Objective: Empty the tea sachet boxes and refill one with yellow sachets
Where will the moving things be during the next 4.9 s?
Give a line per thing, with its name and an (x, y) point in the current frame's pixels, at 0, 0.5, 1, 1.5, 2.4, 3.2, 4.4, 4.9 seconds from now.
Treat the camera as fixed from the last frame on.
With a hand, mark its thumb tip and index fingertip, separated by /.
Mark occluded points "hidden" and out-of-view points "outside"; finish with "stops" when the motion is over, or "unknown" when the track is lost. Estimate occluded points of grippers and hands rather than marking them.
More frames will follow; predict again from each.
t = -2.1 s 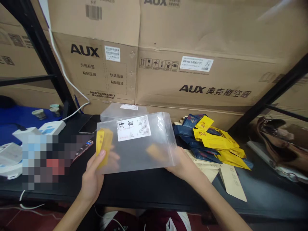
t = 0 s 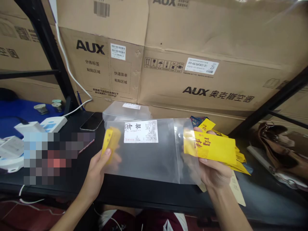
clear plastic box with white label: (148, 151) (169, 181) (125, 132) (134, 143) (140, 143) (162, 162) (121, 129) (130, 136)
yellow tea sachet: (110, 146) (127, 158) (93, 145) (102, 148) (103, 148) (119, 153) (87, 145) (95, 145)
yellow tea sachet: (210, 147) (134, 166) (101, 146) (109, 148) (110, 148) hidden hidden hidden
yellow tea sachet: (211, 142) (211, 142) (211, 142) (205, 142) (193, 143) (130, 153) (96, 143) (105, 146)
yellow tea sachet: hidden hidden hidden hidden hidden hidden (164, 159) (162, 152)
left hand: (110, 149)/(117, 152) (130, 166)/(127, 163) (106, 146)/(111, 146) (113, 149)/(116, 149) (110, 150)/(117, 150) (125, 161)/(126, 154) (101, 145)/(106, 142) (107, 148)/(112, 143)
right hand: (197, 154)/(198, 131) (132, 176)/(130, 169) (201, 125)/(200, 125) unknown

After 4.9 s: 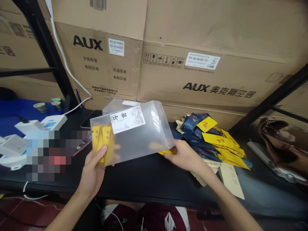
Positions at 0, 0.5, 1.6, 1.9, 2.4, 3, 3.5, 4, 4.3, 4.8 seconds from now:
clear plastic box with white label: (131, 133) (141, 146) (159, 159) (131, 133) (133, 138) (132, 137) (127, 134) (130, 135) (134, 136) (153, 153)
yellow tea sachet: (96, 142) (109, 145) (116, 151) (96, 141) (98, 143) (97, 143) (95, 141) (96, 141) (100, 142) (116, 150)
yellow tea sachet: (106, 143) (119, 148) (128, 153) (104, 140) (107, 142) (106, 143) (104, 140) (104, 140) (109, 142) (126, 152)
yellow tea sachet: (163, 149) (186, 137) (127, 144) (113, 145) (116, 148) (115, 148) (114, 146) (114, 148) (117, 148) hidden
yellow tea sachet: (206, 124) (206, 124) (206, 124) (207, 122) (207, 121) (210, 111) (181, 121) (182, 120) (182, 131) (139, 152)
left hand: (108, 144)/(113, 140) (121, 150)/(121, 146) (130, 164)/(129, 147) (117, 149)/(115, 140) (116, 149)/(114, 140) (116, 148)/(113, 139) (113, 147)/(110, 138) (110, 148)/(111, 139) (117, 150)/(116, 141) (138, 166)/(129, 147)
right hand: (166, 154)/(161, 142) (178, 147)/(180, 123) unknown

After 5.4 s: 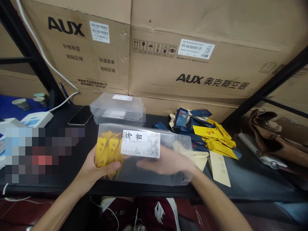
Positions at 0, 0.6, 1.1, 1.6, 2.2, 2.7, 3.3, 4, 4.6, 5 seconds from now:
clear plastic box with white label: (143, 154) (106, 118) (134, 137) (150, 154) (127, 128) (128, 132) (133, 138) (147, 151) (126, 132) (126, 136)
yellow tea sachet: (101, 150) (81, 152) (91, 155) (101, 159) (86, 153) (87, 153) (91, 155) (96, 157) (85, 153) (86, 154)
yellow tea sachet: (113, 153) (89, 147) (100, 153) (113, 158) (96, 149) (97, 150) (101, 153) (107, 156) (94, 150) (96, 151)
yellow tea sachet: (120, 154) (101, 141) (114, 157) (118, 161) hidden hidden hidden hidden hidden hidden
yellow tea sachet: (207, 132) (206, 132) (202, 119) (149, 135) (115, 145) (117, 149) (121, 155) (126, 165) (108, 151) (109, 153)
yellow tea sachet: hidden hidden hidden hidden (206, 133) (209, 133) (196, 125) (137, 158) (121, 145) (123, 150)
yellow tea sachet: hidden hidden hidden hidden hidden hidden hidden hidden (212, 146) (218, 148)
left hand: (123, 160)/(116, 142) (93, 144)/(92, 135) (110, 155)/(107, 141) (121, 163)/(117, 147) (102, 147)/(101, 139) (105, 149)/(102, 140) (109, 150)/(108, 143) (117, 157)/(115, 145) (102, 147)/(99, 139) (104, 148)/(99, 139)
right hand: (138, 167)/(123, 158) (213, 136)/(203, 127) (190, 134)/(200, 106) unknown

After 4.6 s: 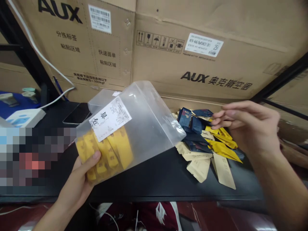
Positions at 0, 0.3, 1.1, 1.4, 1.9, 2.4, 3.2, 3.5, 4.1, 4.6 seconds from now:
clear plastic box with white label: (129, 133) (128, 137) (133, 137) (133, 136) (136, 142) (150, 152) (150, 155) (150, 154) (129, 140) (132, 140)
yellow tea sachet: (85, 157) (86, 158) (87, 156) (86, 158) (90, 160) (92, 160) (98, 162) (96, 163) (86, 157) (87, 159)
yellow tea sachet: (95, 153) (96, 154) (98, 153) (98, 154) (102, 156) (104, 160) (111, 161) (109, 161) (98, 154) (99, 155)
yellow tea sachet: (110, 155) (111, 157) (115, 156) (114, 158) (119, 162) (119, 168) (130, 170) (128, 170) (114, 159) (116, 162)
yellow tea sachet: (123, 147) (125, 152) (127, 152) (126, 151) (130, 158) (131, 166) hidden hidden hidden hidden
yellow tea sachet: (224, 151) (222, 150) (222, 147) (169, 160) (207, 134) (196, 149) (146, 169) (143, 171) (130, 154) (133, 155)
yellow tea sachet: hidden hidden hidden (229, 151) (229, 151) (229, 151) (229, 151) (229, 151) (223, 147) (223, 142)
left hand: (104, 150)/(99, 141) (106, 152)/(98, 140) (107, 151)/(102, 140) (107, 150)/(102, 140) (111, 152)/(108, 143) (113, 157)/(107, 148) (123, 164)/(115, 147) (121, 161)/(114, 148) (107, 154)/(102, 140) (110, 153)/(107, 140)
right hand: (222, 115)/(222, 113) (226, 150)/(218, 144) (216, 147)/(220, 124) (175, 166)/(169, 144) (182, 139)/(187, 119) (191, 168)/(172, 137) (142, 161)/(133, 142) (149, 166)/(137, 163) (229, 151)/(219, 147) (229, 147)/(224, 137)

